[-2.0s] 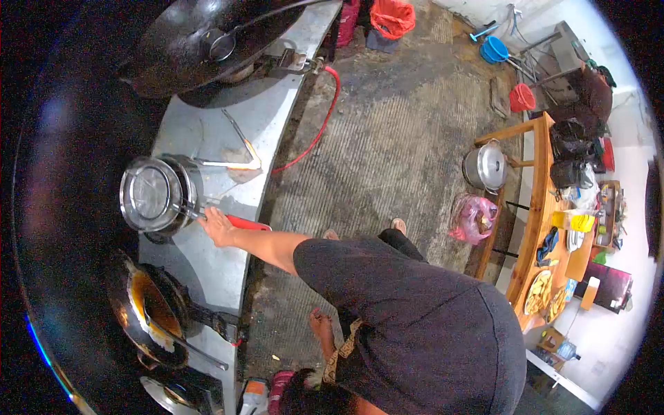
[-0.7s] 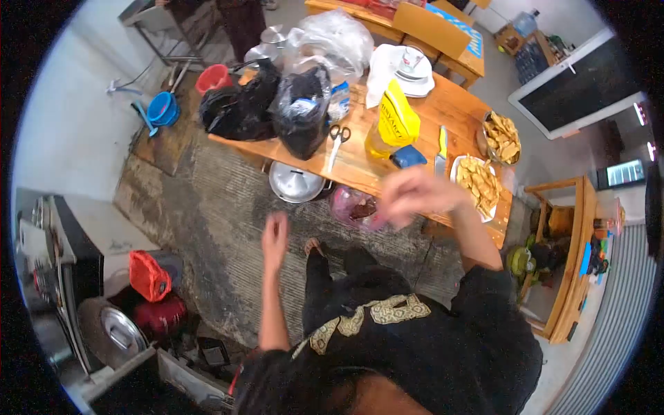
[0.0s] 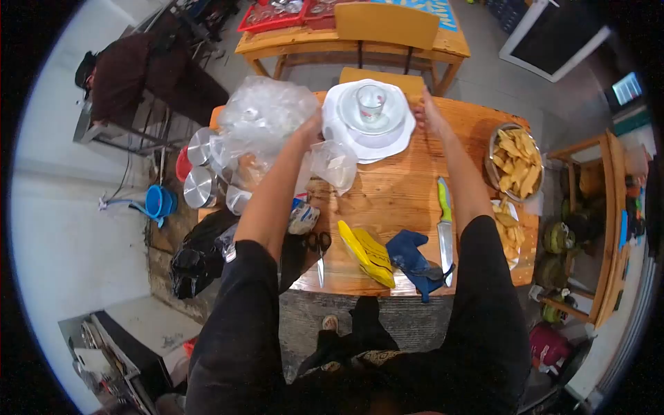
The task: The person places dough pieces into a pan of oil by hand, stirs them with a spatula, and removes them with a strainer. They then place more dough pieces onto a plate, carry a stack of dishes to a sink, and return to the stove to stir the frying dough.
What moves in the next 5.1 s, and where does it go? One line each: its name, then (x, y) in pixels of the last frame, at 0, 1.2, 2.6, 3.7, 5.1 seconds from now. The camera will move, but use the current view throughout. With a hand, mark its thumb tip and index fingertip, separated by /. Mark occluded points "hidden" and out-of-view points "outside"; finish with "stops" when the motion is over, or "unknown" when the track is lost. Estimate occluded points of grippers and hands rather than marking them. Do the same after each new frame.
stack of white dishes with a glass: (369, 119) (362, 84) (101, 181) (91, 124) (93, 150)
left hand: (322, 102)/(336, 117) (318, 68)/(337, 86) (93, 187)/(101, 189) (88, 126)/(95, 126) (83, 156)/(87, 156)
right hand: (424, 87)/(418, 101) (429, 58)/(427, 62) (110, 150)/(116, 153) (93, 101)/(101, 102) (99, 130)/(107, 133)

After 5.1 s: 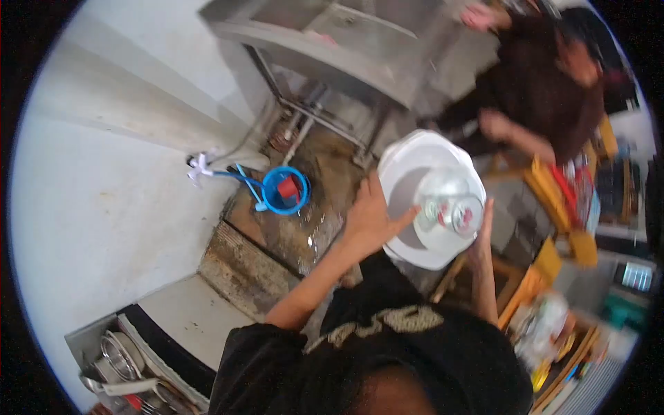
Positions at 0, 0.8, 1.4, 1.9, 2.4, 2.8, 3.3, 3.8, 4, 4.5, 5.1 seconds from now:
stack of white dishes with a glass: (432, 199) (481, 377) (514, 387) (554, 377) (570, 355) (571, 332) (557, 323) stops
left hand: (417, 208)/(373, 169) (482, 377)/(487, 356) (522, 385)/(526, 367) (568, 372)/(569, 358) (581, 344)/(576, 332) (578, 323)/(574, 308) (561, 308)/(552, 305) (582, 346)/(583, 339) (547, 401)/(552, 401) (547, 358)/(562, 346) outside
right hand: (492, 200)/(469, 192) (492, 390)/(490, 378) (516, 404)/(514, 390) (563, 387)/(561, 375) (576, 367)/(574, 354) (579, 343)/(576, 331) (568, 332)/(565, 323) (570, 358)/(573, 355) (563, 388)/(568, 376) outside outside/(515, 412)

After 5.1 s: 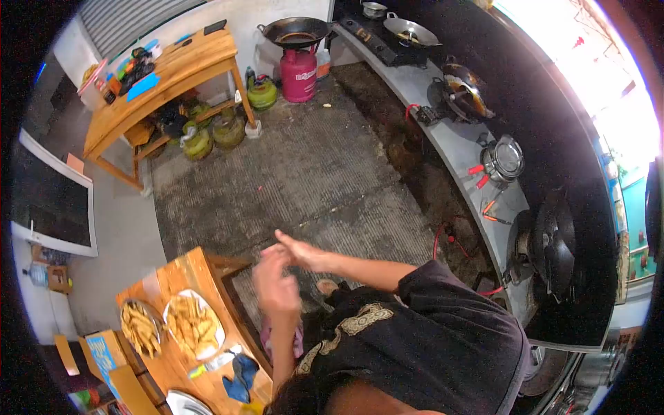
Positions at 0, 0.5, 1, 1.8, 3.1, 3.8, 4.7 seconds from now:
metal spatula with dark handle: (413, 38) (413, 38) (413, 38) (413, 38) (434, 38) (410, 39) (411, 30)
left hand: (291, 275)/(279, 256) (260, 122)/(282, 116) (267, 76)/(271, 74) (313, 47)/(312, 53) (321, 74)/(320, 78) stops
right hand: (279, 231)/(264, 254) (257, 142)/(253, 124) (389, 75)/(396, 77) (410, 37)/(414, 32) (437, 36)/(440, 36) (416, 32)/(418, 34) (412, 30)/(416, 29)

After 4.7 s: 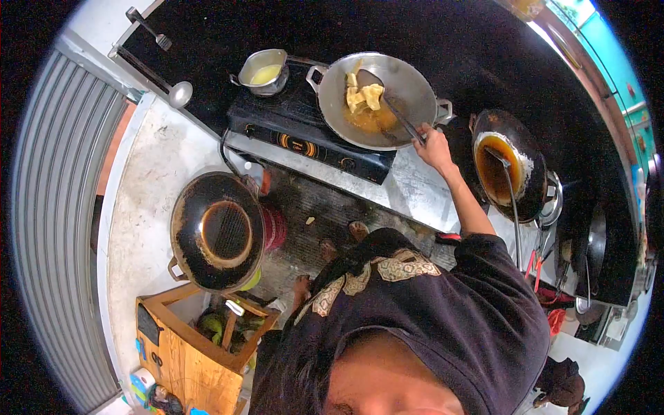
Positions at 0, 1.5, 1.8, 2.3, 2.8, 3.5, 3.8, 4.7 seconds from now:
metal spatula with dark handle: (388, 104) (403, 115) (409, 120) (401, 125) (404, 120) (414, 94) (416, 95) (396, 101)
frying dough pieces: (362, 95) (372, 112) (372, 110) (379, 94) (371, 107) (374, 107) (374, 107) (359, 113)
right hand: (416, 139)/(421, 130) (425, 144)/(429, 137) (434, 151)/(439, 143) (430, 156)/(432, 147) (438, 153)/(442, 145) (443, 130)/(446, 121) (446, 123)/(449, 114) (442, 133)/(440, 121)

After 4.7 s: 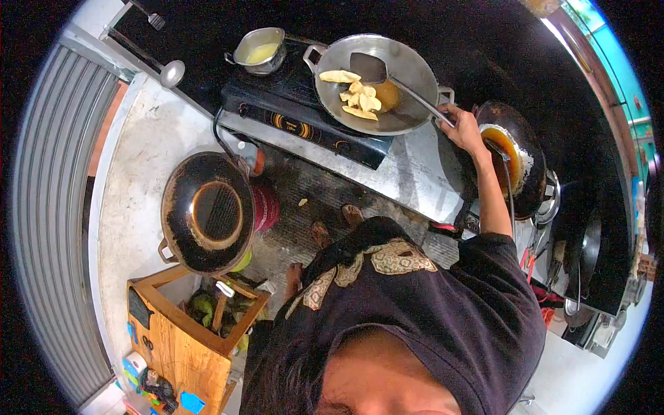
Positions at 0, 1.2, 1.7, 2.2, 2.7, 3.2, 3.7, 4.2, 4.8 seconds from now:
metal spatula with dark handle: (396, 85) (396, 107) (402, 117) (407, 116) (424, 95) (420, 96) (401, 84) (406, 92) (424, 106)
frying dough pieces: (357, 95) (370, 104) (371, 96) (373, 95) (375, 94) (371, 94) (374, 96) (375, 97) (377, 100)
left hand: (301, 261)/(302, 264) (300, 260)/(302, 261) (301, 262)/(302, 264) (304, 258)/(301, 259) (305, 261)/(304, 262) (309, 262)/(310, 263) (307, 259)/(307, 262) (309, 259)/(310, 262) (315, 256)/(311, 254)
right hand: (443, 122)/(442, 109) (442, 153)/(440, 137) (444, 163)/(442, 147) (444, 163)/(440, 147) (449, 127)/(452, 122) (453, 108)/(453, 114) (434, 110)/(436, 102) (446, 119)/(444, 109) (477, 149)/(472, 133)

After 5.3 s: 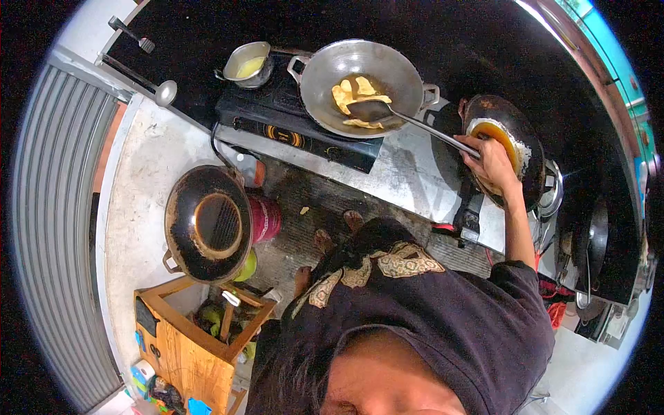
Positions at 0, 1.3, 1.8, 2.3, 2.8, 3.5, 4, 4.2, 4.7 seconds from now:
metal spatula with dark handle: (405, 118) (396, 105) (394, 94) (388, 87) (385, 105) (386, 73) (399, 118) (384, 130) hidden
left hand: (309, 266)/(310, 266) (307, 261)/(309, 262) (314, 268)/(310, 264) (317, 271)/(314, 273) (322, 269)/(322, 272) (323, 273)/(324, 276) (317, 297)/(318, 299) (312, 308)/(308, 308) (282, 333)/(292, 334)
right hand: (468, 155)/(462, 139) (440, 139)/(438, 126) (429, 123)/(432, 114) (425, 117)/(427, 110) (423, 126)/(423, 124) (422, 108)/(422, 98) (408, 133)/(400, 114) (399, 145)/(389, 124) (350, 131)/(343, 118)

